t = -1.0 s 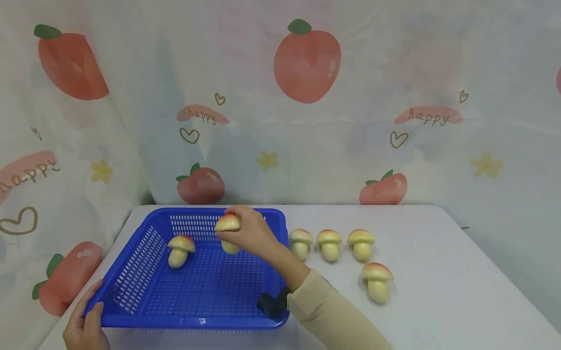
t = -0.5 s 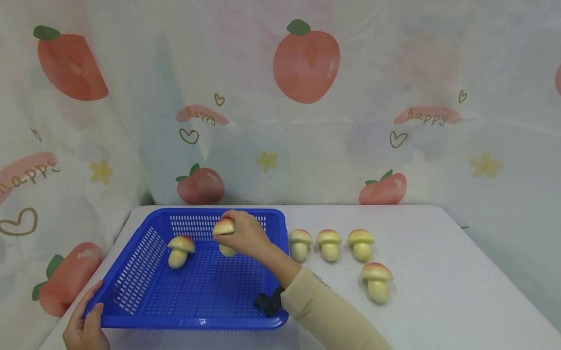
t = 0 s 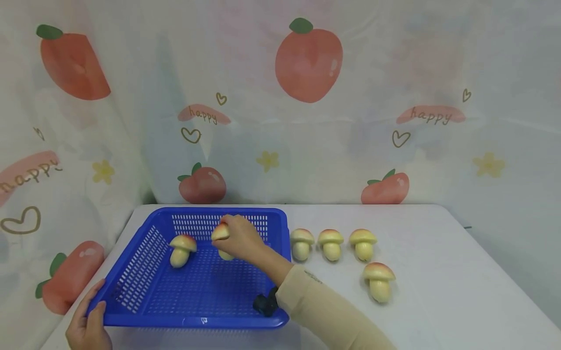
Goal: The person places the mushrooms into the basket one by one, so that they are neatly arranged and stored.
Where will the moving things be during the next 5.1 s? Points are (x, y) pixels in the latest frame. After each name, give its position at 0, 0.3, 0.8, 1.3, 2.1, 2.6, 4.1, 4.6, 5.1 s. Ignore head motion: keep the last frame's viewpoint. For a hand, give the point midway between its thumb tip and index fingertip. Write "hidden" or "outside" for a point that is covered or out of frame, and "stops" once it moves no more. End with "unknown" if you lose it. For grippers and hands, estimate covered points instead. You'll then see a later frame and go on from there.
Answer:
yellow toy mushroom with red cap: (224, 241) (221, 244) (219, 245) (221, 250) stops
right hand: (226, 234) (223, 237) (222, 238) (223, 244) (226, 246) (227, 247) (228, 248) (226, 244) (222, 230)

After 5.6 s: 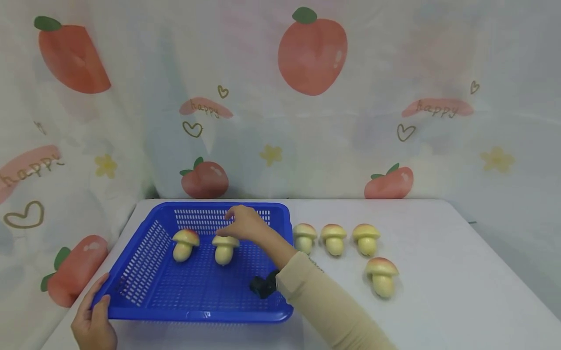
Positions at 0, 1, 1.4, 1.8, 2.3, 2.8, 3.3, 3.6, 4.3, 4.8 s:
right hand: (232, 225) (254, 225) (268, 223) (279, 224) (292, 223) (301, 225) (310, 226) (319, 227) (341, 231) (355, 236)

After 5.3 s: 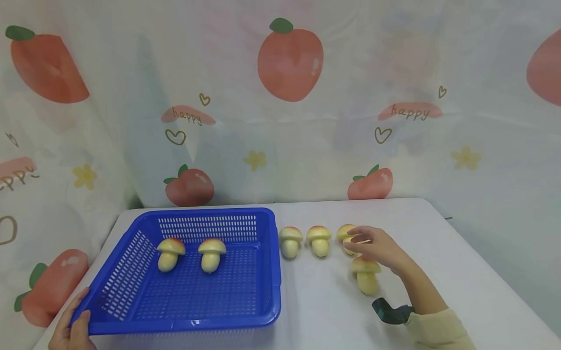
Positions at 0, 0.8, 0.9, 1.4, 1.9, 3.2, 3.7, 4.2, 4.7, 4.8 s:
right hand: (355, 240) (365, 250) (366, 251) (366, 260) (366, 263) (362, 264) (362, 263) (363, 261) (360, 258) (358, 257)

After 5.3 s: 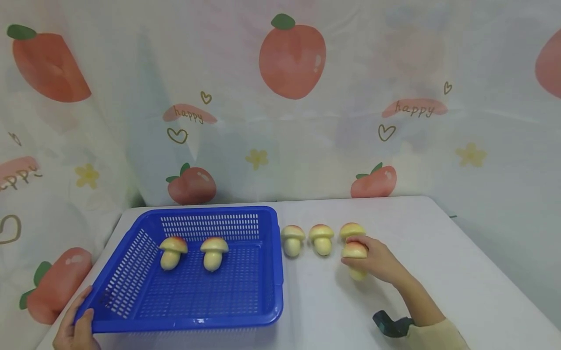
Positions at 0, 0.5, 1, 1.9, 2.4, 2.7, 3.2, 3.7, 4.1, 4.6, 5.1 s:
yellow toy mushroom with red cap: (356, 261) (348, 256) (334, 251) (320, 249) (309, 247) (301, 244) (288, 244) (276, 247) (267, 250) (254, 253) (247, 253)
right hand: (353, 250) (345, 245) (333, 240) (317, 238) (306, 236) (299, 233) (285, 234) (274, 237) (264, 240) (253, 244) (245, 245)

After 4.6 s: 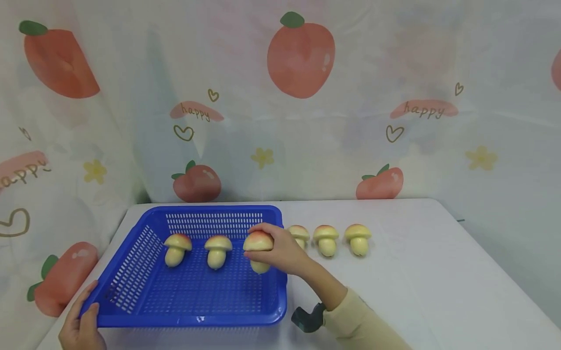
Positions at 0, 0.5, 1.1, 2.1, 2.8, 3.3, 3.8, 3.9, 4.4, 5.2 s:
yellow toy mushroom with red cap: (259, 252) (251, 252) (247, 250) (246, 248) (248, 251) stops
right hand: (257, 243) (249, 244) (246, 242) (246, 242) (248, 247) (251, 250) (253, 248) stops

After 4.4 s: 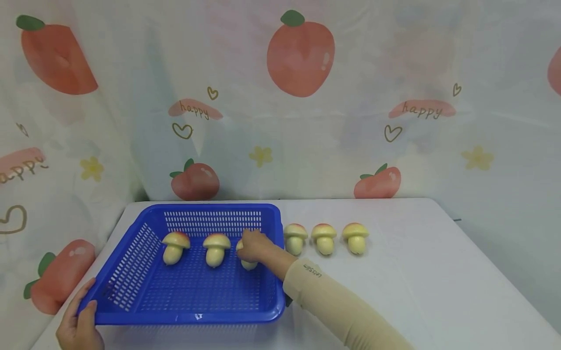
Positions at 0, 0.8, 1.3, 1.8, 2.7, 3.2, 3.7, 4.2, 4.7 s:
right hand: (254, 247) (254, 246) (255, 245) (254, 244) (265, 228) (283, 222) (300, 222) (304, 228) (301, 228)

